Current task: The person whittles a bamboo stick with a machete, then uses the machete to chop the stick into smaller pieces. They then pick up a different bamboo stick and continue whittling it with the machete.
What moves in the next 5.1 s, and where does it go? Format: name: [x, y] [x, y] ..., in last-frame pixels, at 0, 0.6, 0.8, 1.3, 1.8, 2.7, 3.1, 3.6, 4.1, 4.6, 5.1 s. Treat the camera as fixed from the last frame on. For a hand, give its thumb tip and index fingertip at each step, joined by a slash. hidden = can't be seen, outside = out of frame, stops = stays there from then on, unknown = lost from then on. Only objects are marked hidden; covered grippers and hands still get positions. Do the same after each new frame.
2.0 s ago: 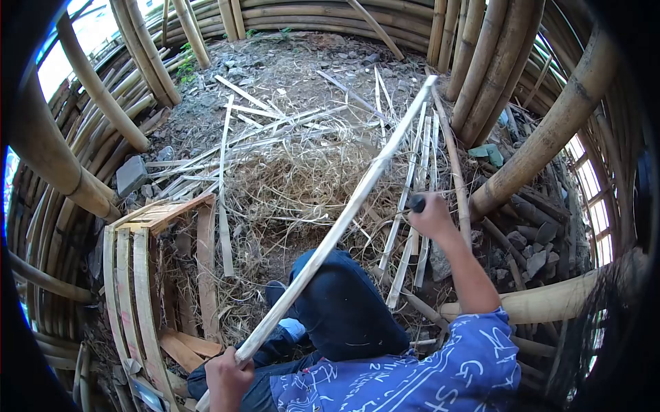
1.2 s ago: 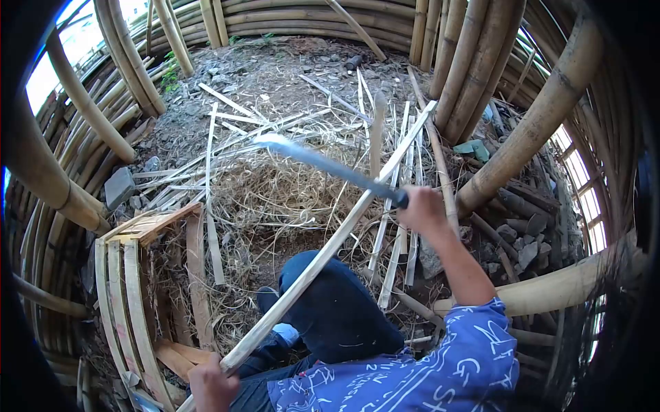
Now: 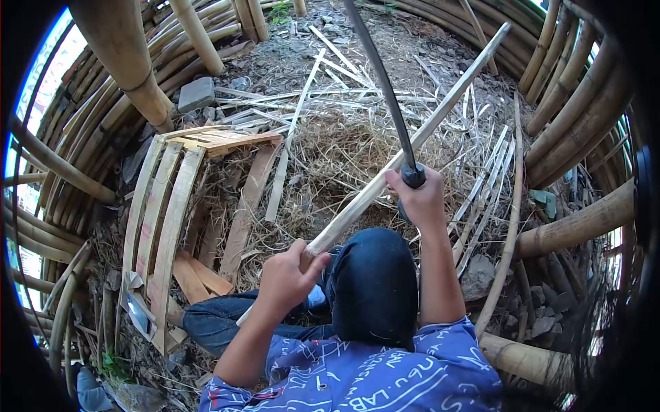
machete with dark handle: [392, 103] [461, 144] [460, 153] [448, 158] [447, 156] [434, 188] [377, 188] [424, 140] [380, 193] [440, 144] [407, 160]
long split bamboo stick: [382, 181] [367, 217] [371, 215] [366, 217] [365, 226] [407, 167] [422, 171] [414, 181] [419, 188] [415, 194] [396, 195]
left hand: [327, 254]/[305, 258] outside outside [376, 355]/[386, 331] [407, 378]/[409, 360] [330, 292]/[324, 290] [325, 292]/[316, 292] [315, 299]/[304, 301] [310, 304]/[307, 301] [300, 308]/[297, 308] [287, 313]/[285, 309]
right hand: [391, 174]/[401, 184] [408, 172]/[403, 167] [406, 173]/[410, 171] [402, 176]/[402, 168] [399, 176]/[399, 175] [426, 210]/[431, 207] [433, 234]/[440, 225] [470, 190]/[474, 191] [438, 228]/[444, 218] [488, 187]/[491, 184] [455, 200]/[461, 195]

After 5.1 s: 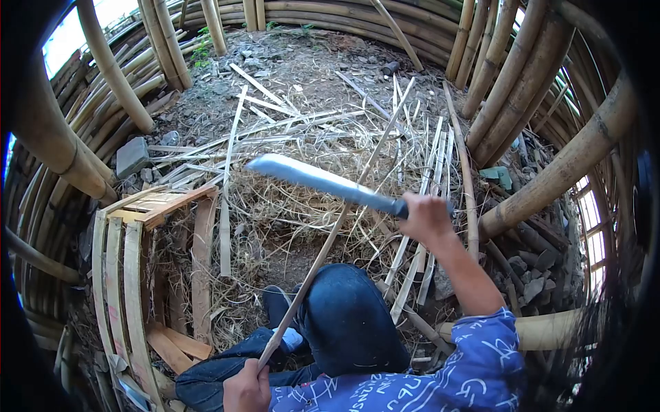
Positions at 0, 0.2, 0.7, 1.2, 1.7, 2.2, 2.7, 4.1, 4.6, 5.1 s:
machete with dark handle: [340, 187] [320, 242] [403, 134] [293, 251] [383, 144] [335, 206] [328, 229] [352, 175] [313, 268] [338, 218]
long split bamboo stick: [336, 229] [344, 228] [338, 230] [362, 222] [373, 229] [369, 230] [359, 227] [348, 227] [341, 237] [357, 248]
left hand: [262, 371]/[260, 368] [264, 372]/[261, 369] [260, 382]/[258, 375] [287, 370]/[279, 369] [286, 377]/[274, 375] [293, 370]/[280, 370] [292, 375]/[279, 378] [289, 386]/[276, 390] [292, 402]/[283, 407] [293, 405]/[288, 408]
right hand: [401, 214]/[406, 207] [386, 234]/[390, 228] [446, 180]/[448, 177] [381, 256]/[387, 241] [442, 178]/[442, 174] [408, 236]/[412, 228] [408, 229]/[417, 221] [417, 196]/[419, 192] [396, 241]/[398, 237] [412, 233]/[414, 228]

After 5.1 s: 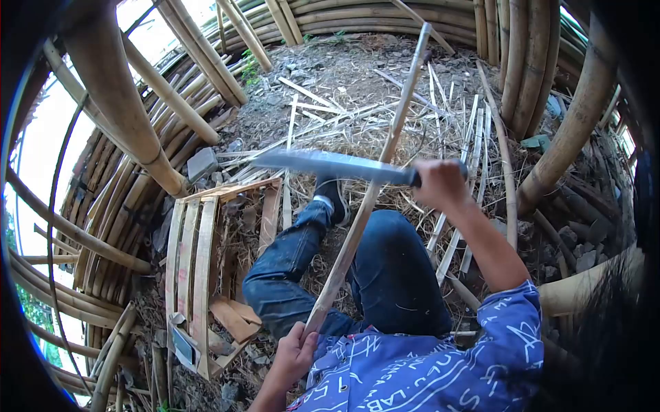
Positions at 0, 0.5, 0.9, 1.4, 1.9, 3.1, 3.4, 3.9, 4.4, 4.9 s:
machete with dark handle: [356, 169] [370, 200] [393, 180] [406, 118] [391, 186] [385, 207] [386, 205] [429, 140] [411, 139] [394, 203]
long split bamboo stick: [373, 192] [389, 176] [388, 172] [400, 174] [389, 165] [412, 178] [414, 180] [430, 184] [419, 188] [399, 177]
left hand: [315, 333]/[311, 338] [311, 309]/[307, 311] [305, 299]/[302, 301] [314, 302]/[308, 303] [341, 288]/[335, 288] [357, 296]/[354, 302] [354, 298]/[352, 304] [352, 300]/[354, 306] [358, 313]/[351, 320] [360, 290]/[362, 299]
right hand: [419, 177]/[420, 173] [446, 179]/[448, 170] [460, 172]/[458, 165] [459, 153]/[460, 150] [439, 182]/[439, 175] [432, 195]/[432, 189] [435, 192]/[435, 186] [475, 168]/[478, 166] [462, 174]/[463, 167] [442, 189]/[443, 186]

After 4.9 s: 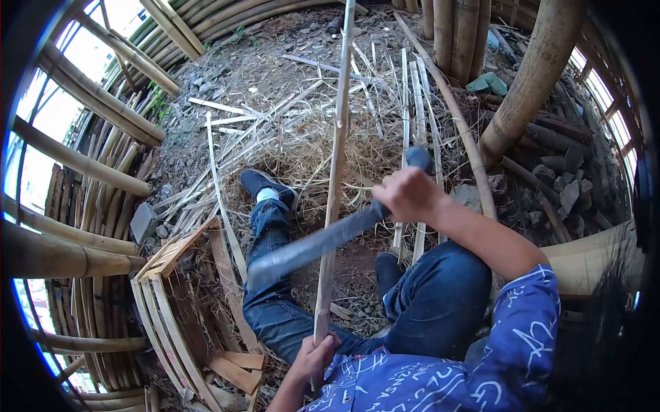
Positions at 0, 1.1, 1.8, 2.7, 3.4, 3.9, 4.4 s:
machete with dark handle: [335, 234] [325, 196] [429, 85] [388, 118] [404, 59] [357, 256] [384, 217]
long split bamboo stick: [334, 191] [356, 203] [398, 228] [300, 189] [316, 210] [446, 226] [445, 220]
left hand: [332, 335]/[338, 341] [328, 341]/[329, 347] [320, 376]/[321, 380] [294, 332]/[298, 339] [345, 337]/[332, 320] [390, 336]/[379, 328] [395, 336]/[384, 323]
right hand: [390, 196]/[390, 193] [391, 183]/[389, 177] [453, 136]/[457, 132] [433, 159]/[438, 161] [434, 159]/[441, 161] [448, 268]/[451, 259] [469, 248]/[476, 242]

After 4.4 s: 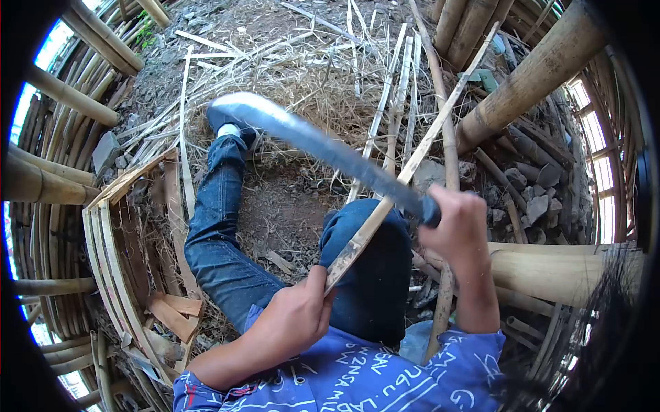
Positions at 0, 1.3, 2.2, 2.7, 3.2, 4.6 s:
machete with dark handle: [340, 157] [320, 200] [451, 110] [316, 252] [329, 234] [370, 132]
long split bamboo stick: [407, 173] [400, 176] [386, 182] [386, 177] [385, 181] [368, 186]
left hand: [332, 292]/[321, 275] [333, 292]/[320, 284] [316, 302]/[306, 290] [324, 291]/[312, 278] [319, 294]/[310, 285] [310, 306]/[304, 297]
right hand: [429, 211]/[437, 206] [422, 240]/[429, 225] [483, 183]/[486, 184] [411, 251]/[419, 237] [423, 235]/[436, 226] [444, 186]/[449, 181]

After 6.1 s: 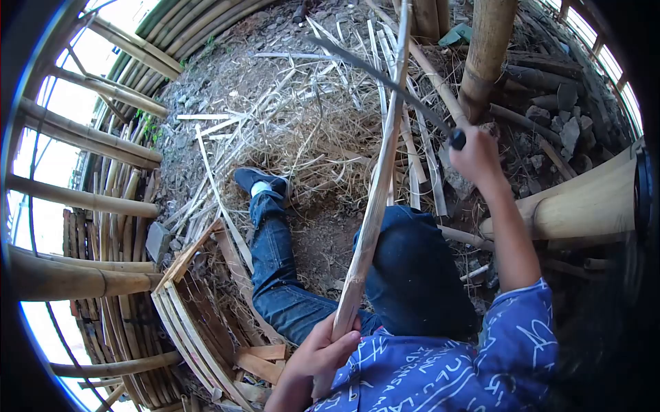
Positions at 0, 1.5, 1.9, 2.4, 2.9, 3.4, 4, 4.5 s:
machete with dark handle: [397, 91] [311, 158] [330, 166] [344, 107] [346, 140] [340, 147] [363, 127] [364, 108]
long split bamboo stick: [379, 191] [310, 109] [338, 110] [361, 121] [355, 141] [378, 144] [381, 158] [362, 154]
left hand: [358, 330]/[357, 326] [334, 273]/[332, 275] [313, 297]/[311, 297] [297, 316]/[295, 314] [278, 323]/[273, 328] [288, 330]/[285, 335] [281, 329]/[274, 334] [266, 339]/[269, 338]
right hand: [456, 139]/[454, 133] [397, 162]/[397, 148] [416, 163]/[419, 139] [438, 138]/[441, 124] [439, 146]/[445, 127] [428, 140]/[429, 127] [439, 139]/[441, 134] [445, 138]/[446, 130]

